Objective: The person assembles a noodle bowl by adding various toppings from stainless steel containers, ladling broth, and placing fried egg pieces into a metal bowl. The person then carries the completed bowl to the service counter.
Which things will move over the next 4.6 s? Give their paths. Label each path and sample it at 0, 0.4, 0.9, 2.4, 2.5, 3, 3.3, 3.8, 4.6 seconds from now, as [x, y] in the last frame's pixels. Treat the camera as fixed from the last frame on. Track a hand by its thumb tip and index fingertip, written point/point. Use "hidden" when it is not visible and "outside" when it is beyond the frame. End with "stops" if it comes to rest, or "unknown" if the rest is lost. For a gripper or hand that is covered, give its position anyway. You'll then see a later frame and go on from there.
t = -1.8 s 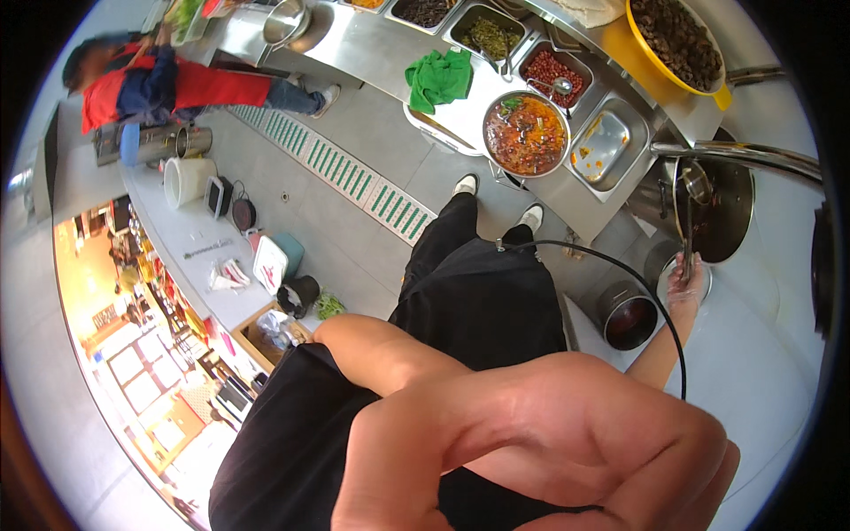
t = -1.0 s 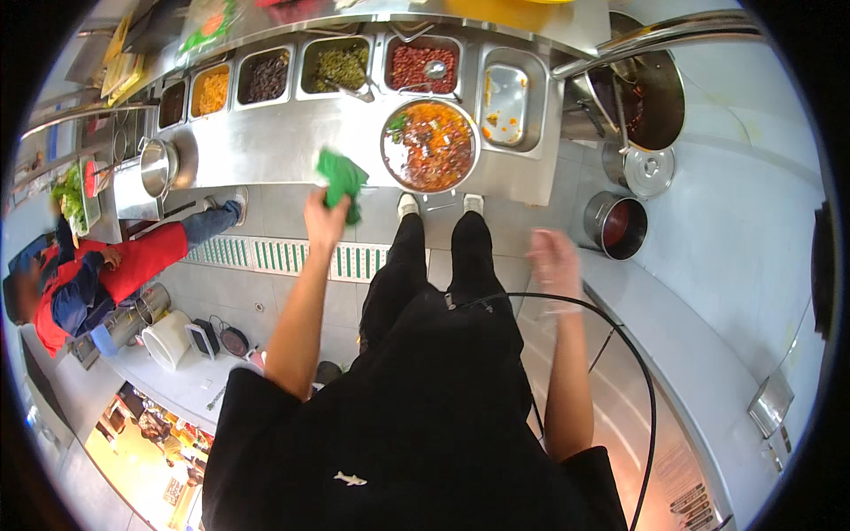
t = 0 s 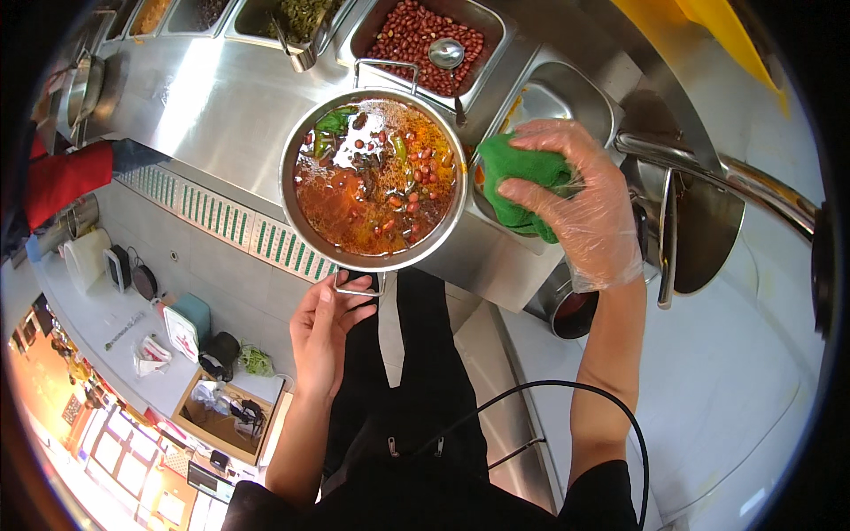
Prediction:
green cleaning cloth: [521, 183] [483, 181] [489, 265] [387, 201] [382, 196] [368, 198] stops
two-handled metal bowl of noodle soup: [373, 179] [375, 177] [376, 178] [280, 160] [277, 159] [254, 154] [251, 152] [179, 123] [144, 91]
left hand: [324, 287]/[349, 274] [333, 286]/[357, 276] [328, 286]/[349, 275] [199, 210]/[218, 212] [196, 206]/[215, 209] [187, 187]/[204, 184] [182, 176]/[198, 172] [132, 131]/[148, 128] [124, 142]/[138, 138]
right hand: [511, 190]/[522, 145] [480, 183]/[478, 161] [486, 253]/[488, 241] [393, 225]/[411, 189] [389, 219]/[404, 183] [360, 134]/[377, 110] [359, 122]/[368, 123] [246, 100]/[259, 112] [215, 180]/[229, 161]

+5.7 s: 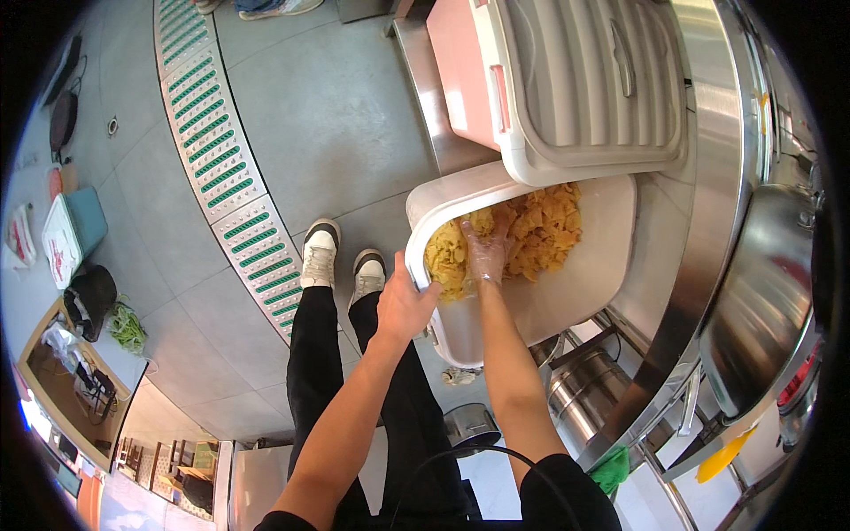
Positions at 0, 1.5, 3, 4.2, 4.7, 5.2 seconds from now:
white plastic bin of fried pieces: [518, 259] [493, 265] [480, 281] [509, 281] [512, 277] [514, 271]
left hand: [436, 287]/[412, 256] [435, 290]/[419, 269] [445, 284]/[431, 269] [440, 319]/[427, 311] [445, 314]/[432, 306] [448, 309]/[434, 302]
right hand: [462, 224]/[510, 220] [545, 410]/[521, 351] [748, 473]/[744, 441] [513, 259]/[529, 267] [481, 248]/[519, 250] [476, 244]/[511, 244]

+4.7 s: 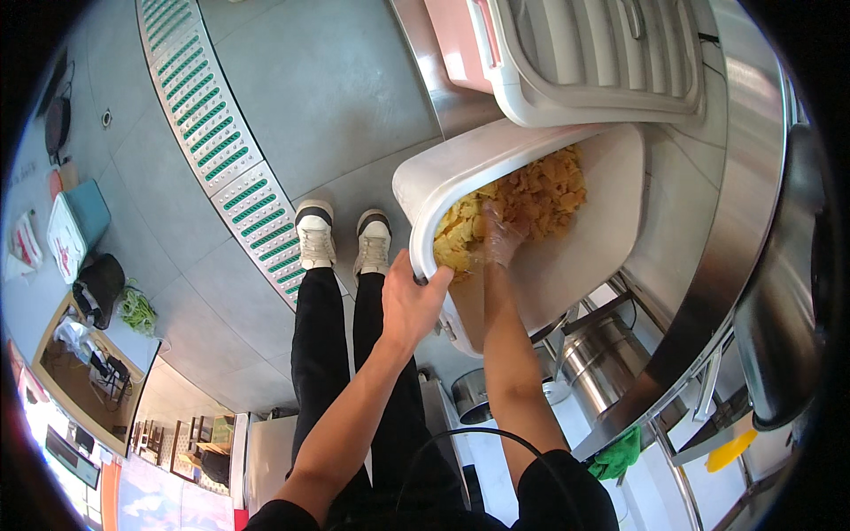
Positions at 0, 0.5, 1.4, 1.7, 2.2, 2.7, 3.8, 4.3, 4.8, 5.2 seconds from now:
white plastic bin of fried pieces: [518, 232] [524, 218] [607, 330] [634, 402] [576, 297] [626, 437] [611, 412] [527, 390] [497, 387] [512, 335]
handful of fried yellow pieces: hidden [498, 214] [515, 271] [514, 334] outside hidden hidden hidden hidden hidden
left hand: [444, 272]/[430, 264] [446, 267]/[433, 260] [439, 258]/[422, 257] [440, 259]/[425, 260] [426, 247]/[410, 249] [433, 256]/[419, 252] [405, 254]/[395, 255] [376, 335]/[376, 333] [353, 375]/[356, 370] [368, 333]/[371, 332]
right hand: [486, 203]/[528, 205] [482, 199]/[520, 200] [526, 262]/[530, 252] [530, 333]/[536, 309] outside/[702, 519] unknown

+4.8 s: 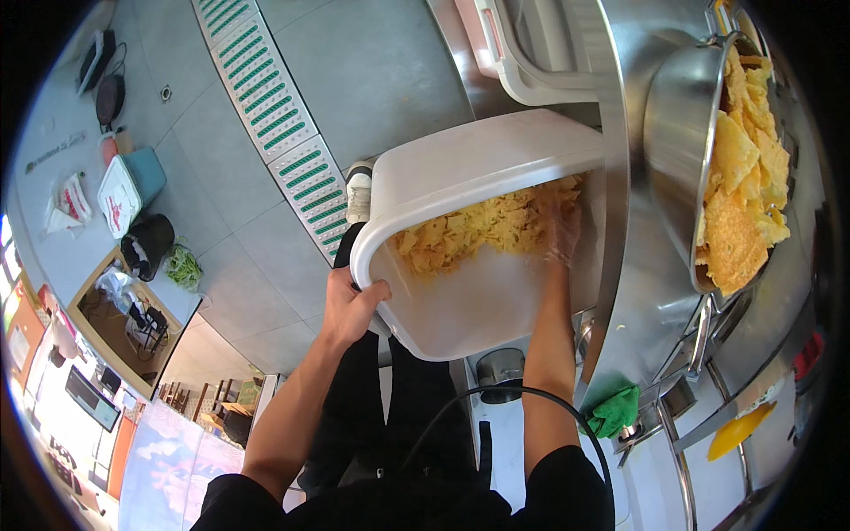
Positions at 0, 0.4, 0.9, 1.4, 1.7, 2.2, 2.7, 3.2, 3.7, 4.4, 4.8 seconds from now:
white plastic bin of fried pieces: [475, 239] [490, 217] [499, 192] [526, 189] [539, 178] [535, 225] stops
handful of fried yellow pieces: hidden hidden [543, 179] [553, 243] [526, 269] [491, 303] [815, 249] [757, 191] stops
left hand: [385, 289]/[387, 288] [400, 263]/[403, 265] [414, 233]/[414, 236] [469, 197]/[463, 200] [510, 184]/[495, 187] [472, 185]/[464, 160] [508, 316]/[514, 234] unknown
right hand: [562, 199]/[575, 194] [532, 172]/[544, 168] [535, 169]/[549, 166] [581, 245]/[564, 227] [560, 283]/[538, 242] [530, 351]/[517, 260] unknown

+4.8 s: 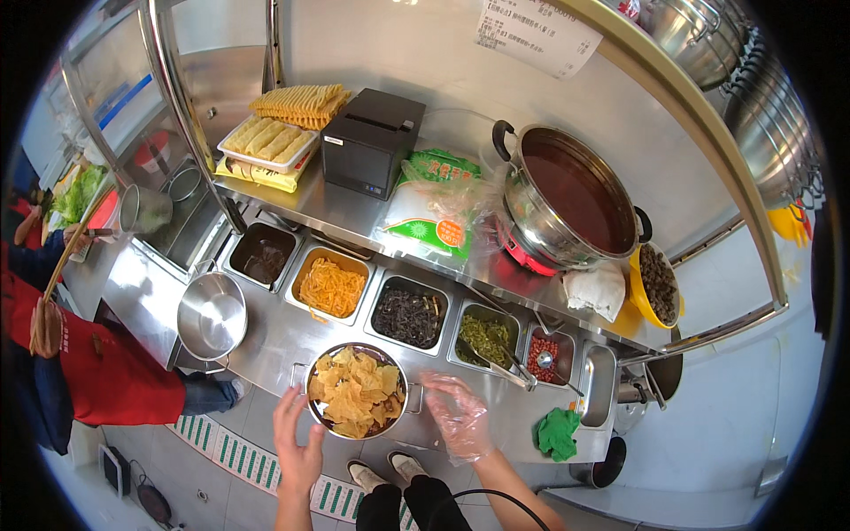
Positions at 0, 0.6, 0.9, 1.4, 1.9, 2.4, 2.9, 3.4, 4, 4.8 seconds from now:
two-handled metal bowl of noodle soup: [356, 390] [356, 396] [358, 390] [349, 435] outside outside hidden hidden hidden hidden
left hand: [321, 423]/[308, 398] [286, 388]/[301, 395] [288, 379]/[299, 398] [275, 445]/[293, 459] outside unknown
right hand: [427, 401]/[427, 385] [420, 414]/[415, 412] [428, 394]/[426, 409] [426, 413]/[427, 423] [362, 497]/[373, 501] outside unknown

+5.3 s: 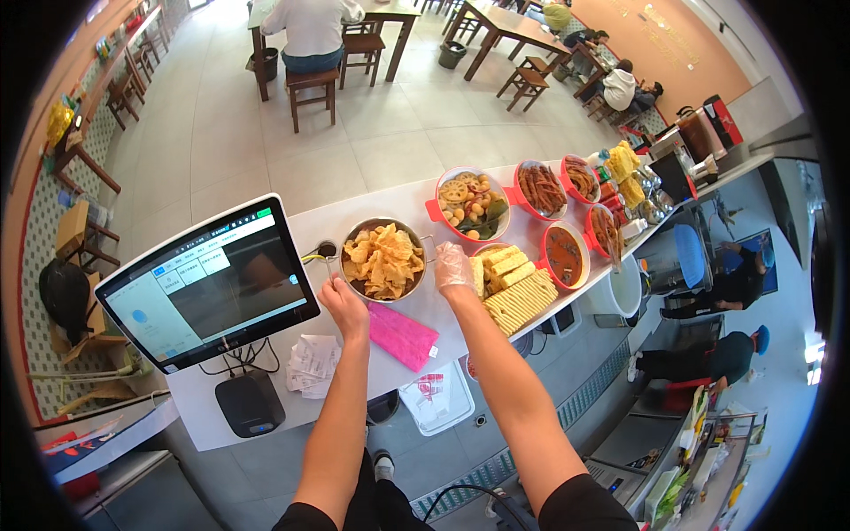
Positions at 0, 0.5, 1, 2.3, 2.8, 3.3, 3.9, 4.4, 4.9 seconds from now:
left hand: [335, 280]/[333, 275] [464, 479]/[465, 474] outside outside outside outside outside outside outside
right hand: [437, 247]/[439, 250] [470, 492]/[468, 496] outside outside outside outside outside outside outside

